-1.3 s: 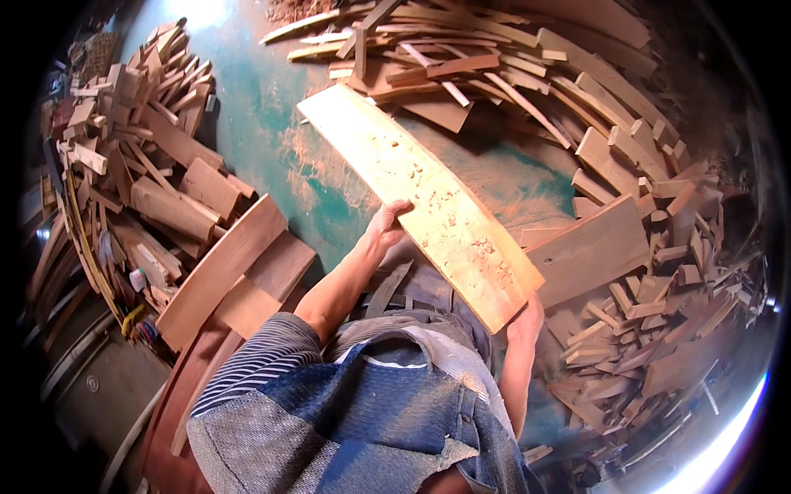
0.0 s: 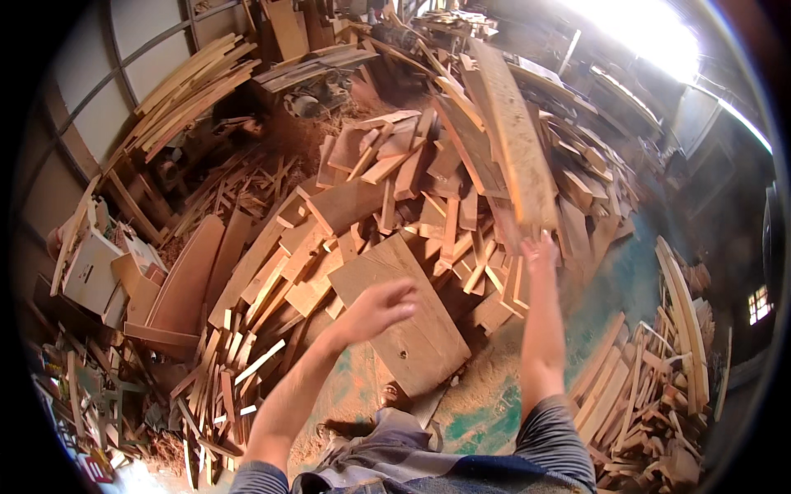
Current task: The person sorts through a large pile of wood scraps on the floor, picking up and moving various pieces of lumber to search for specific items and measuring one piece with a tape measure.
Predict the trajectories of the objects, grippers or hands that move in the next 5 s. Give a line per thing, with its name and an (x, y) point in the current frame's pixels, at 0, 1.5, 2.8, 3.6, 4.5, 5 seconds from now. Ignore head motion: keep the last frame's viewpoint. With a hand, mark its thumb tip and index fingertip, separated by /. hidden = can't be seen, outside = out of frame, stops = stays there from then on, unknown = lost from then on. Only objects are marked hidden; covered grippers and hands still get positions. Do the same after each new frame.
long thin pale strip: (261, 361) (261, 361) (261, 361) (243, 354) (234, 350) (234, 350)
cracked plank with broken end: hidden hidden hidden (250, 365) (274, 362) (266, 364)
left hand: (406, 310)/(409, 290) (304, 468)/(304, 471) (287, 447)/(292, 448) (279, 426)/(286, 425) (231, 404)/(235, 400) (225, 402)/(228, 399)
right hand: (539, 233)/(535, 229) (346, 318)/(349, 316) (324, 381)/(325, 384) (264, 334)/(253, 332) (278, 353)/(284, 347) (272, 354)/(274, 352)

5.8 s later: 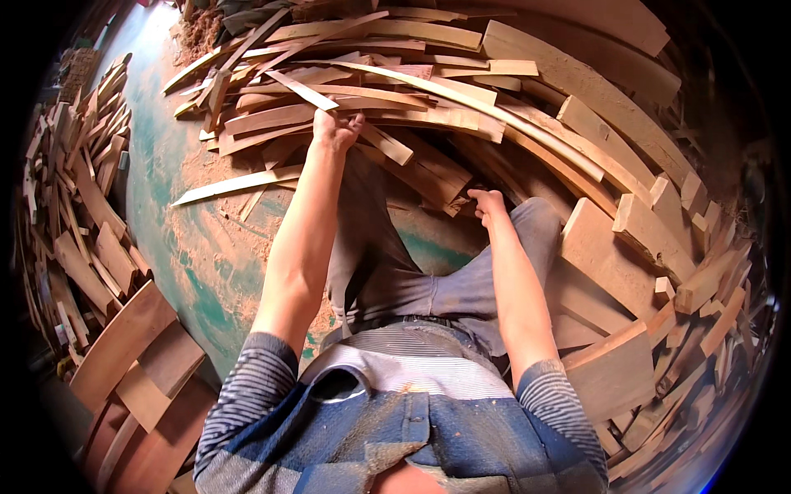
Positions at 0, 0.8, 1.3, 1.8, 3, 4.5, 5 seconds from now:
long thin pale strip: (476, 105) (476, 105) (476, 105) (476, 105) (476, 105) (476, 105) (459, 80)
short thin white strip: (300, 89) (300, 93) (300, 93) (300, 93) (300, 93) (300, 93) (285, 81)
reddish wood batten: (297, 115) (316, 114) (316, 114) (316, 114) (316, 114) (316, 114) (305, 112)
cracked plank with broken end: (430, 170) (444, 182) (527, 248) (607, 256) hidden hidden hidden
bunch of short pale offcuts: (386, 143) (386, 143) (386, 143) hidden hidden (389, 139) (384, 119)
left hand: (325, 103)/(337, 100) (413, 177)/(424, 184) (523, 234)/(532, 234) (592, 282)/(593, 254) (552, 210)/(554, 175) (354, 126)/(381, 122) (325, 103)/(355, 109)
right hand: (464, 191)/(468, 191) (507, 204)/(505, 199) (609, 318)/(615, 308) (589, 386)/(586, 358) unknown

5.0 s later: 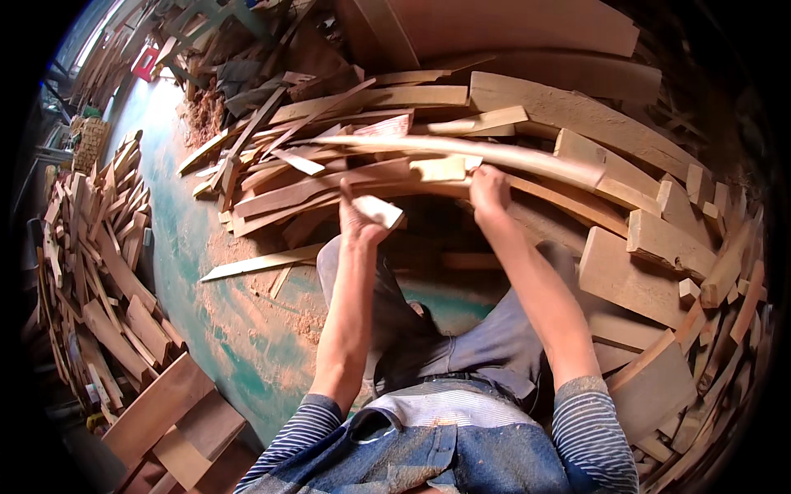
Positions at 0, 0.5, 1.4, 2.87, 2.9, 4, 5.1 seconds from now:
long thin pale strip: (457, 148) (240, 46) (284, 65) (229, 287) (229, 287) (229, 287) (252, 281)
short thin white strip: (298, 162) (339, 105) hidden (245, 191) (245, 191) (245, 191) (247, 213)
reddish wood batten: (321, 188) (266, 154) (282, 147) (242, 215) (242, 215) hidden hidden
bunch of short pale offcuts: (395, 191) (365, 154) (381, 130) (363, 232) (362, 232) (319, 185) (319, 185)
left hand: (338, 181)/(368, 181) (289, 157)/(304, 168) (352, 153)/(355, 152) (300, 205)/(313, 199) (299, 204)/(310, 199) (312, 199)/(294, 196) (277, 219)/(278, 223)
right hand: (476, 167)/(475, 171) (432, 131)/(433, 137) (457, 81)/(456, 89) (418, 233)/(408, 227) (413, 231)/(403, 225) (569, 242)/(567, 236) (568, 217)/(565, 210)

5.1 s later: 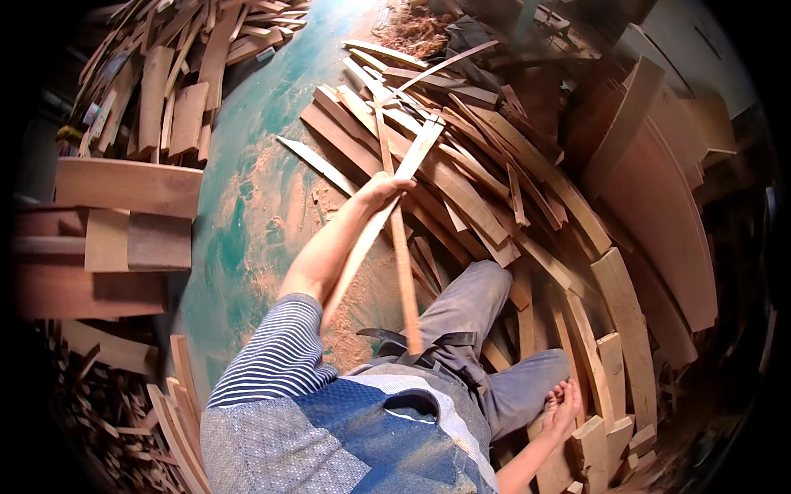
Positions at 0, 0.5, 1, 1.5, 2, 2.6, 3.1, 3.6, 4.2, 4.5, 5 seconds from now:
long thin pale strip: (374, 226) (269, 254) (371, 99) hidden hidden hidden hidden hidden hidden hidden hidden
short thin white strip: (408, 163) (254, 140) (350, 55) hidden hidden hidden hidden hidden hidden hidden hidden
long flat yellowish slat: (550, 173) (550, 173) (550, 173) (557, 177) (545, 186) (602, 205) (602, 205) (602, 205) (602, 205) (547, 201) (474, 203)
long brown batten: hidden hidden hidden hidden (582, 244) (582, 244) (582, 244) (582, 244) (578, 251) (587, 248) (549, 230)
rough bark-covered wood piece: hidden hidden (541, 138) (541, 138) (541, 138) (541, 138) (541, 138) (541, 138) (541, 138) (541, 143) (525, 126)
thin reddish slat: hidden hidden hidden hidden (564, 180) (528, 173) (511, 175) (497, 169) (497, 169) (505, 143) (469, 127)
left hand: (413, 186)/(408, 188) (269, 170)/(265, 178) (357, 72)/(348, 74) (448, 275)/(443, 251) (548, 205)/(560, 189) (553, 230)/(559, 222) (523, 250)/(518, 244) (544, 217)/(551, 215) (544, 225)/(551, 220) (519, 196)/(526, 191) (475, 163)/(473, 156)
right hand: (570, 385)/(570, 378) (552, 367)/(555, 362) (564, 362)/(565, 358) (589, 244)/(603, 234) (536, 272)/(549, 265) (609, 275)/(620, 273) (606, 297)/(621, 293) (570, 328)/(585, 316) (602, 313)/(610, 302) (605, 271)/(610, 263) (574, 259)/(578, 252)

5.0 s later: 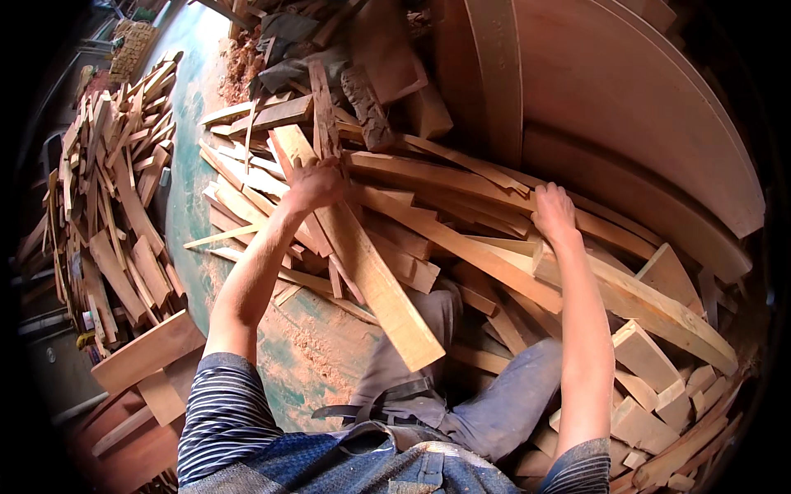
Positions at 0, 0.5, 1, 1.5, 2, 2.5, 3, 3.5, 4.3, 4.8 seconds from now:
long flat yellowish slat: (352, 247) (294, 263) (262, 249) (264, 234) stops
short plank with gray stain: (429, 111) (429, 111) (429, 111) (429, 111) (422, 109) (426, 156) (553, 360) (661, 454) hidden hidden
long brown batten: (488, 191) (468, 188) (462, 190) (468, 184) (505, 198) stops
thin reddish slat: (326, 136) (298, 153) (282, 168) hidden hidden hidden hidden hidden hidden hidden
left hand: (343, 184)/(342, 172) (305, 220)/(294, 202) (282, 240)/(260, 225) (332, 172)/(310, 152) (447, 125)/(409, 103) (401, 193)/(409, 188) (472, 452)/(491, 396) (533, 479)/(575, 432) (522, 336)/(527, 322) (468, 195)/(470, 170)
right hand: (541, 211)/(542, 198) (542, 214)/(544, 202) (547, 220)/(549, 206) (545, 216)/(548, 204) (488, 340)/(497, 324) (480, 365)/(490, 354) (527, 416)/(540, 372) (599, 489)/(631, 455) unknown

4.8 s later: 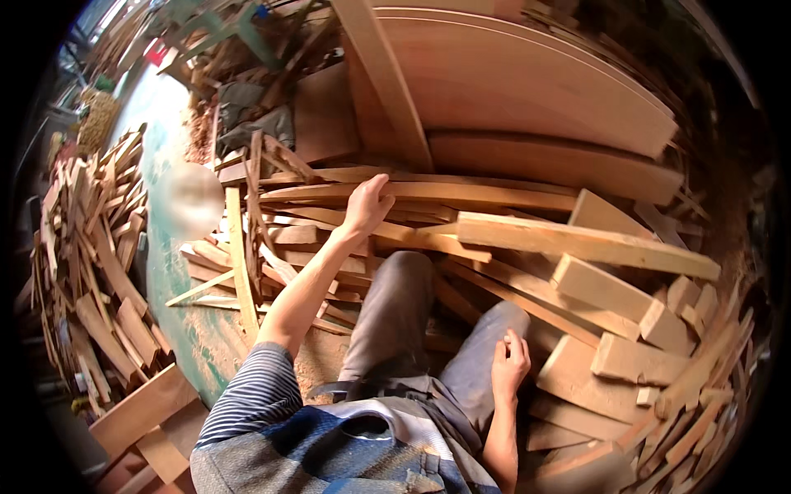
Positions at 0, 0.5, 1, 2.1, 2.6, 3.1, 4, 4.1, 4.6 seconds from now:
wide reddish board: (325, 114) (325, 114) (322, 116) (305, 180) (514, 335) hidden hidden hidden hidden
left hand: (392, 198)/(389, 178) (360, 169)/(349, 157) (357, 160)/(343, 137) (269, 227)/(273, 222) (396, 363)/(410, 327) (567, 381)/(575, 342) (426, 228)/(423, 212) (419, 211)/(414, 199) (432, 182)/(417, 182)
right hand: (506, 345)/(514, 333) (513, 342)/(520, 333) (515, 347)/(521, 341) (510, 329)/(515, 322) (505, 366)/(499, 341) (644, 490)/(652, 483) (520, 340)/(527, 332) (512, 338)/(518, 331) (517, 338)/(521, 333)

